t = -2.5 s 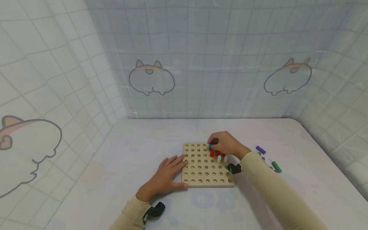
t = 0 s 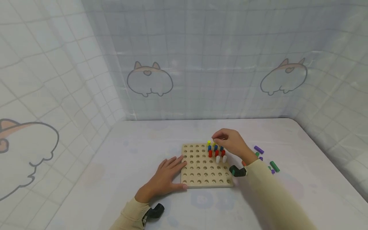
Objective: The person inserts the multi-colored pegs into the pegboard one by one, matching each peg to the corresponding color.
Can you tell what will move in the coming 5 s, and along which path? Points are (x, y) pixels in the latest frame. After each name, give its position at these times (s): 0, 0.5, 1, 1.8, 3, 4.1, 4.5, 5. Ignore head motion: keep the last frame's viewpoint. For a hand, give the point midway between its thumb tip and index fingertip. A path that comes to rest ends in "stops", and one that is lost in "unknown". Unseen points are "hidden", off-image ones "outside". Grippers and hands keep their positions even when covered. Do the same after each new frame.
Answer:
orange peg: (244, 164) (244, 164) (244, 164) (244, 164) (241, 160) (233, 164) (231, 163) (230, 162)
right hand: (209, 140) (219, 143) (236, 149) (239, 161) (236, 160) (227, 161) stops

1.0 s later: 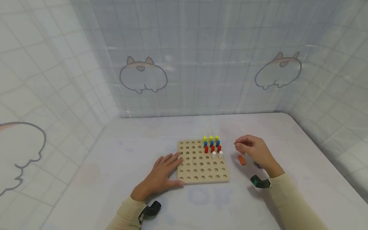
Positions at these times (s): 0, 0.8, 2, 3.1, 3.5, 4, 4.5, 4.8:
orange peg: (241, 160) (241, 160) (237, 155) (229, 159) (227, 159) (226, 157) stops
right hand: (232, 145) (235, 156) (232, 156) (223, 157) (222, 155) (222, 155) (221, 156) (220, 156)

